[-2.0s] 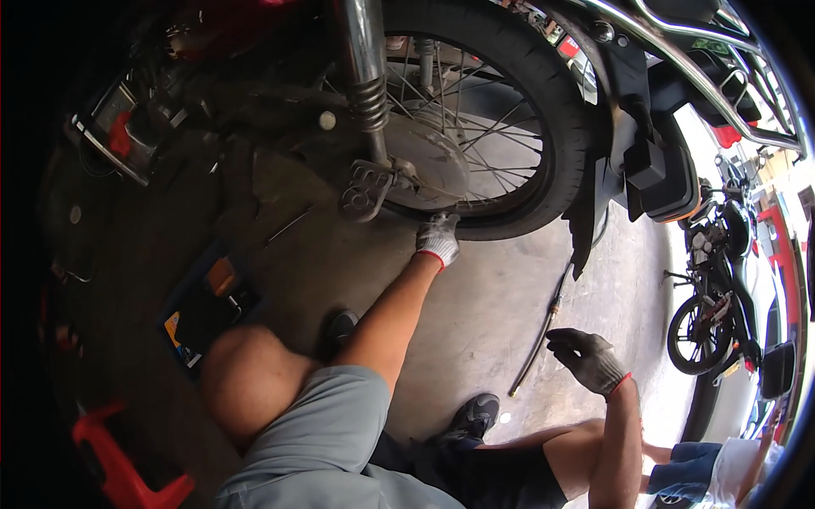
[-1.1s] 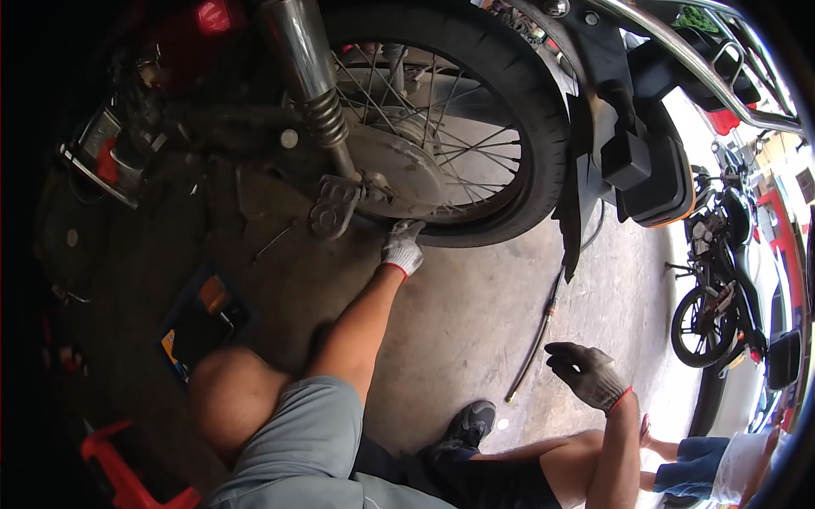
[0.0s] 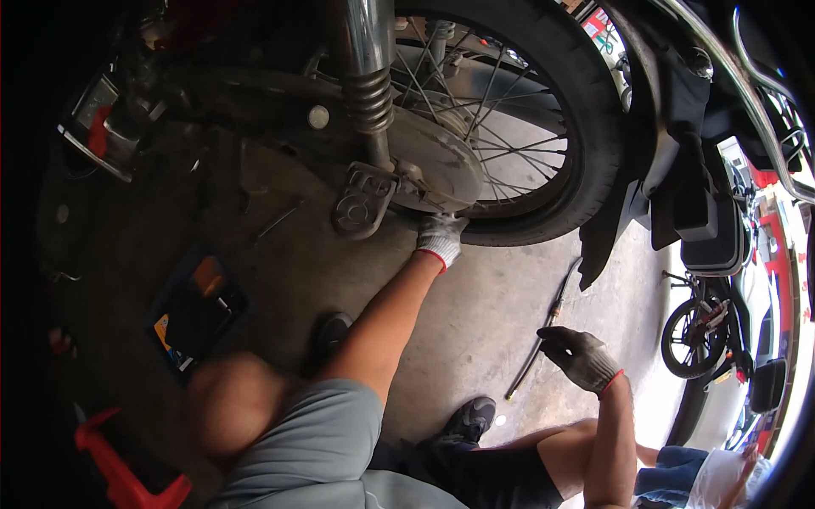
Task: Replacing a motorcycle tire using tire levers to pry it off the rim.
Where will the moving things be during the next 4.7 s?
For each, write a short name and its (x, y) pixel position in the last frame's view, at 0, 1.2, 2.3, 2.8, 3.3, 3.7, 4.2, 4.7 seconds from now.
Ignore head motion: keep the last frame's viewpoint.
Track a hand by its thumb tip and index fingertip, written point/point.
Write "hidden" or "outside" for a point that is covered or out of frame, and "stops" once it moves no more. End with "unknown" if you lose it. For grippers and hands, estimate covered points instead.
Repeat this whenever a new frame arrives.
long steel tire lever with handle: hidden (225, 398) (250, 416) (350, 316) (382, 304) stops
long steel tire lever: hidden (230, 404) (253, 423) (343, 323) (360, 297) (365, 314) stops
spoked motorcycle rear wheel with tire: (474, 125) (446, 124) stops
left hand: (459, 234)/(462, 222) (173, 332)/(171, 323) (278, 409)/(275, 396) (344, 323)/(345, 315) (403, 319)/(410, 310) (270, 312)/(267, 299) (221, 312)/(220, 304) (197, 306)/(195, 298)
right hand: (551, 349)/(545, 336) (550, 345)/(545, 331) (564, 356)/(555, 344) (544, 354)/(540, 341) (554, 362)/(551, 349) (554, 359)/(550, 349) (550, 359)/(546, 348) (531, 357)/(526, 341)

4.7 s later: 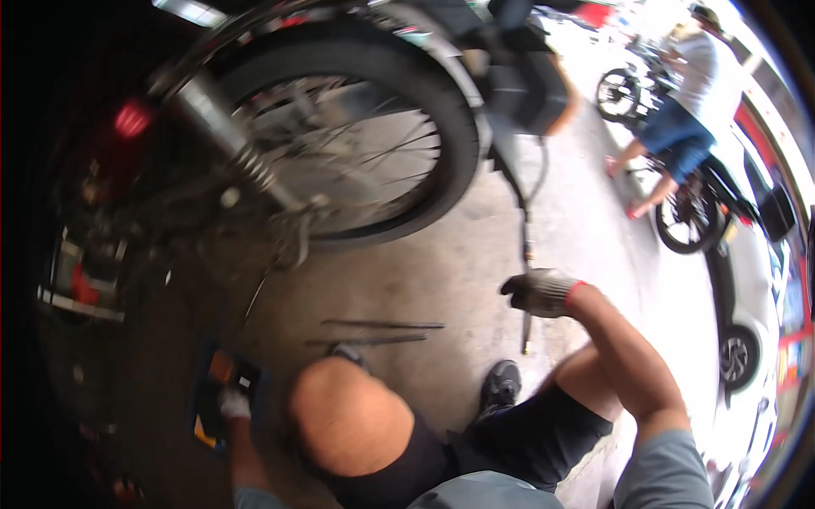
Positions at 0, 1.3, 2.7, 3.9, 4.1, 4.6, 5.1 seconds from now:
spoked motorcycle rear wheel with tire: (346, 143) (346, 143) (346, 143) (356, 150) stops
left hand: (237, 393)/(233, 388) (217, 334)/(216, 323) (468, 239)/(470, 228) (375, 82)/(387, 86) (382, 82)/(396, 86) (403, 91)/(414, 98) (370, 79)/(383, 85)
right hand: (515, 302)/(507, 292) (506, 301)/(496, 288) (473, 341)/(476, 340) (483, 231)/(491, 224) (483, 184)/(495, 178) (475, 188)/(484, 184) (484, 182)/(494, 171)

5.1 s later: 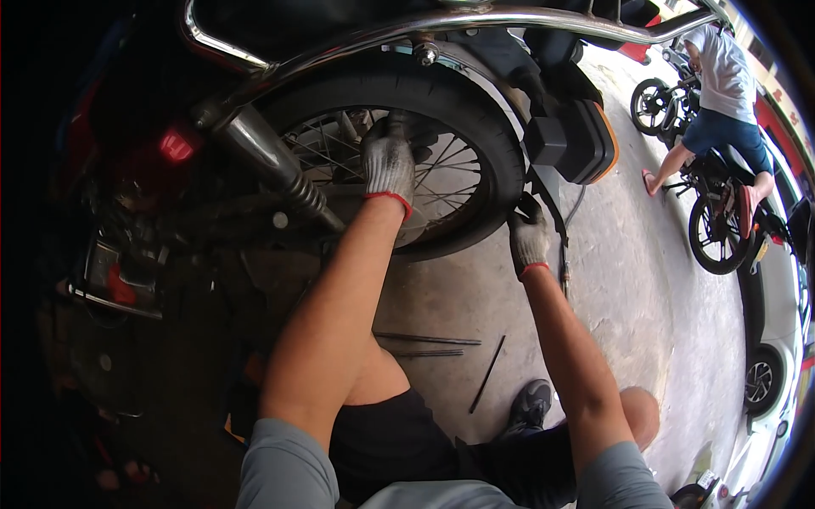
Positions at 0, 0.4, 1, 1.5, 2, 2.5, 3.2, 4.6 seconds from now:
long steel tire lever with handle: (427, 338) (427, 338) (427, 338) (427, 338) (427, 338) (427, 341) (459, 328) (450, 271)
spoked motorcycle rear wheel with tire: (388, 172) (387, 168) (387, 169) (386, 172) (401, 179) (421, 177) (405, 177) (412, 179)
left hand: (404, 106)/(417, 111) (404, 107)/(417, 112) (384, 106)/(392, 106) (403, 135)/(409, 134) (459, 141)/(465, 132) (489, 165)/(492, 152) (498, 177)/(498, 166) (475, 167)/(477, 165)
right hand: (513, 207)/(522, 195) (505, 210)/(522, 196) (505, 217)/(519, 204) (505, 212)/(514, 202) (458, 297)/(455, 290) (444, 340)/(442, 334) (461, 341)/(465, 338) (451, 237)/(436, 238)

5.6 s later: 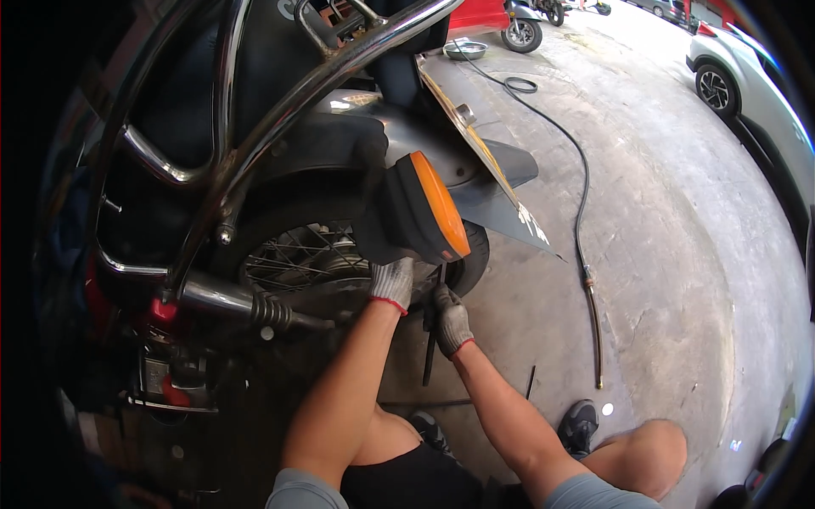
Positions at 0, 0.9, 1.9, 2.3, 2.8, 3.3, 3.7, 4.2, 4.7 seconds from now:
long steel tire lever with handle: (434, 324) (486, 296) (527, 282) (524, 278) (529, 276) (506, 265) (496, 257) (465, 295) (424, 310)
spoked motorcycle rear wheel with tire: (346, 258) (353, 264) (366, 262) (364, 262) (362, 261) (352, 257) (354, 260) (359, 261) (362, 256)
left hand: (406, 232)/(409, 222) (450, 234)/(411, 223) (440, 252)/(422, 239) (436, 232)/(414, 220) (439, 225)/(424, 219) (408, 215)/(391, 203) (399, 211)/(387, 199) (365, 205)/(354, 191) (323, 213)/(344, 184)
right hand: (440, 283)/(430, 293) (480, 283)/(480, 309) (496, 265)/(504, 272) (496, 266)/(501, 262) (494, 264)/(499, 260) (477, 254)/(482, 247) (472, 249)/(472, 234) (459, 292)/(458, 289) (428, 286)/(419, 293)

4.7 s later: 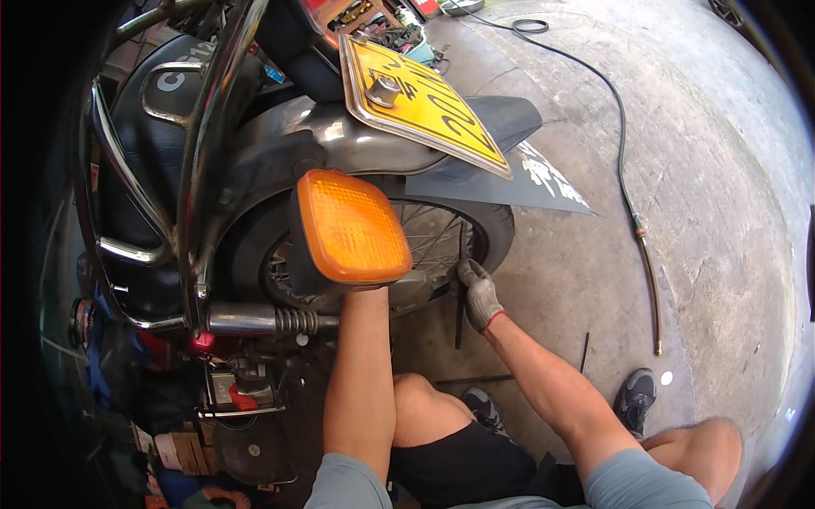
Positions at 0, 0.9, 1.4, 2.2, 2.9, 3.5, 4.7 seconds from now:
long steel tire lever with handle: (461, 286) (468, 298) (537, 297) (548, 235) (550, 235) (548, 231) (481, 292)
left hand: (322, 217)/(333, 183) (316, 228)/(319, 189) (373, 188)/(374, 176) (383, 202)/(378, 192) (452, 200)/(441, 200) (415, 187)/(418, 173) (365, 179)/(364, 176)
right hand: (463, 259)/(455, 268) (472, 253)/(464, 269) (503, 255)/(510, 277) (537, 242)/(551, 241) (538, 242)/(553, 239) (540, 240)/(555, 237) (472, 251)/(468, 252)

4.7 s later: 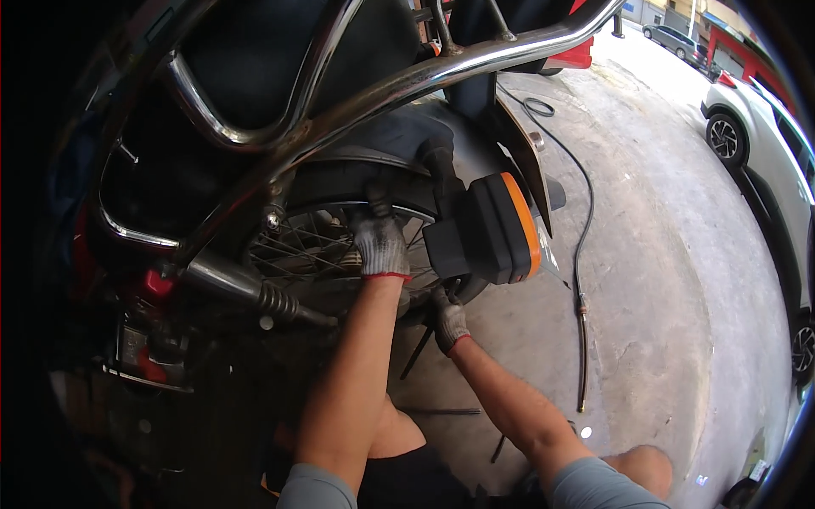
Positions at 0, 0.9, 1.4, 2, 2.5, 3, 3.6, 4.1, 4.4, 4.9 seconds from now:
long steel tire lever with handle: (432, 328) (405, 321) (412, 334) (446, 345) (487, 355) (492, 349) (509, 308) (506, 306) (513, 305) (513, 290)
left hand: (377, 189)/(367, 185) (340, 213)/(357, 197) (340, 207)/(360, 191) (347, 198)/(355, 189) (349, 192)/(361, 186) (355, 197)/(363, 185) (357, 227)/(359, 217) (399, 231)/(382, 210) (396, 227)/(372, 218) (398, 218)/(375, 225)
right hand: (434, 289)/(428, 288) (427, 272)/(420, 271) (434, 274)/(421, 272) (441, 338)/(431, 359) (471, 334)/(486, 360) (479, 335)/(493, 358) (508, 317)/(515, 320) (505, 316)/(512, 319) (508, 314)/(512, 316) (513, 300)/(521, 299)

